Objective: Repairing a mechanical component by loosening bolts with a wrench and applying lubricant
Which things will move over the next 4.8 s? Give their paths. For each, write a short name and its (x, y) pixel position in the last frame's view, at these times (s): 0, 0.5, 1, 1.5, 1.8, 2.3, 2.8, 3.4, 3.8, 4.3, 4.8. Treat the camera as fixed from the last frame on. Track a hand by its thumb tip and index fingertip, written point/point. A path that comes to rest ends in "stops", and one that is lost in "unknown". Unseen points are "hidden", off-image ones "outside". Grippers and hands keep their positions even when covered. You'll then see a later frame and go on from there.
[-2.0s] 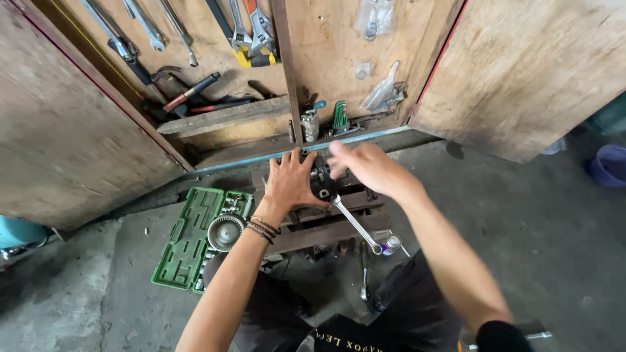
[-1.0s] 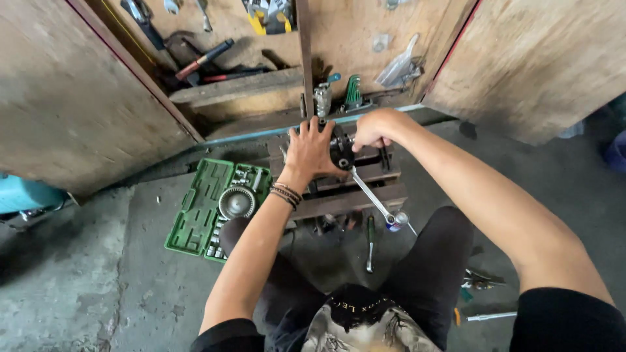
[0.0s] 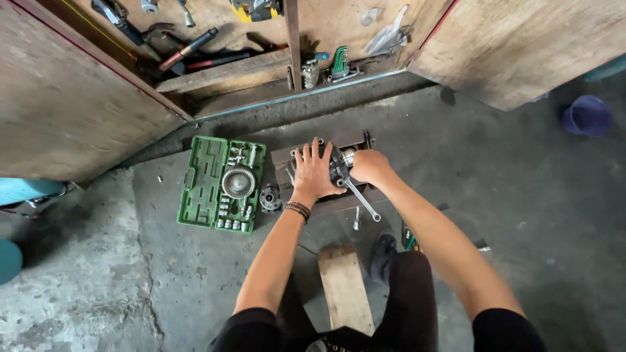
silver combination wrench: (361, 198) (361, 198) (361, 198) (360, 205) (361, 209) (359, 206) (349, 194) (349, 199) (351, 200) (351, 195) (351, 205)
dark metal mechanical component: (331, 167) (331, 167) (331, 167) (331, 167) (331, 167) (331, 167) (322, 178) (324, 181) (325, 176) (324, 175) (327, 184)
left hand: (341, 194)/(328, 144) (339, 193)/(326, 147) (338, 198)/(327, 151) (336, 199)/(327, 154) (336, 199)/(327, 154) (336, 200)/(327, 154) (326, 150)/(311, 158) (321, 159)/(309, 163) (322, 158)/(313, 164) (325, 156)/(313, 157) (329, 164)/(318, 165)
right hand: (359, 170)/(363, 169) (352, 169)/(358, 172) (354, 176)/(355, 179) (356, 181)/(358, 183) (353, 191)/(357, 185) (355, 185)/(357, 184) (352, 184)/(352, 189) (355, 196)/(357, 197) (357, 201)/(359, 202) (356, 199)/(358, 202) (357, 208)/(358, 210)

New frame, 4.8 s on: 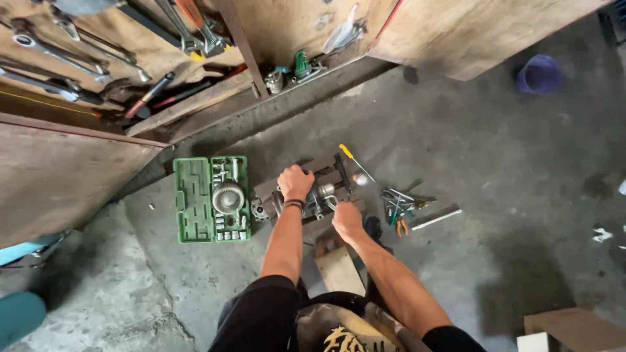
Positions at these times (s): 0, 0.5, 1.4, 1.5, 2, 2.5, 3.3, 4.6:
left hand: (308, 173)/(298, 176) (311, 177)/(294, 183) (306, 185)/(294, 190) (306, 184)/(294, 189) (307, 180)/(296, 186) (310, 183)/(297, 188) (309, 178)/(300, 183) (308, 165)/(290, 168)

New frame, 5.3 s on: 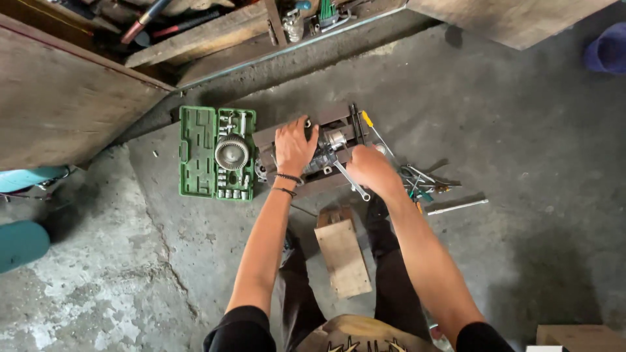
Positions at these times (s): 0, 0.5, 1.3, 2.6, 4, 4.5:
silver combination wrench: (352, 181) (352, 181) (352, 181) (339, 173) (342, 185) (342, 184)
steel hex key: (349, 150) hidden hidden hidden hidden (342, 167)
left hand: (315, 128)/(306, 119) (313, 126)/(306, 120) (319, 130)/(307, 117) (311, 177)/(310, 130) (310, 183)/(307, 140) (313, 185)/(308, 142)
right hand: (349, 164)/(358, 173) (341, 159)/(353, 164) (383, 150)/(376, 156) (337, 171)/(344, 169) (345, 181)/(347, 180) (347, 183)/(347, 181)

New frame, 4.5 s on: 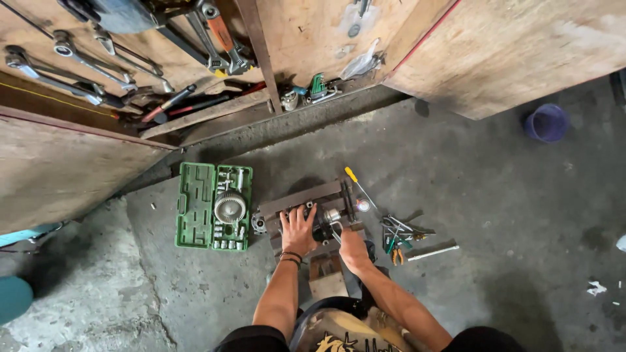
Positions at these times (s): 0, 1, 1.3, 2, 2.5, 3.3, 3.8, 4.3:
steel hex key: (340, 227) hidden hidden (346, 211) (343, 216) (347, 220) (345, 222) (347, 229)
dark metal mechanical component: (315, 224) (321, 213) (319, 212) (321, 211) (318, 213) (323, 215) (322, 217) (323, 222)
left hand: (316, 242)/(313, 205) (323, 205)/(313, 184) (322, 184)/(308, 187) (323, 189)/(304, 191) (320, 189)/(308, 191) (324, 193)/(312, 195) (320, 195)/(312, 197) (323, 202)/(311, 200)
right hand: (345, 241)/(345, 239) (349, 225)/(348, 225) (346, 223)/(347, 223) (348, 229)/(349, 228) (348, 232)/(348, 231) (345, 231)/(351, 235) (343, 232)/(349, 236) (351, 244)/(352, 246)

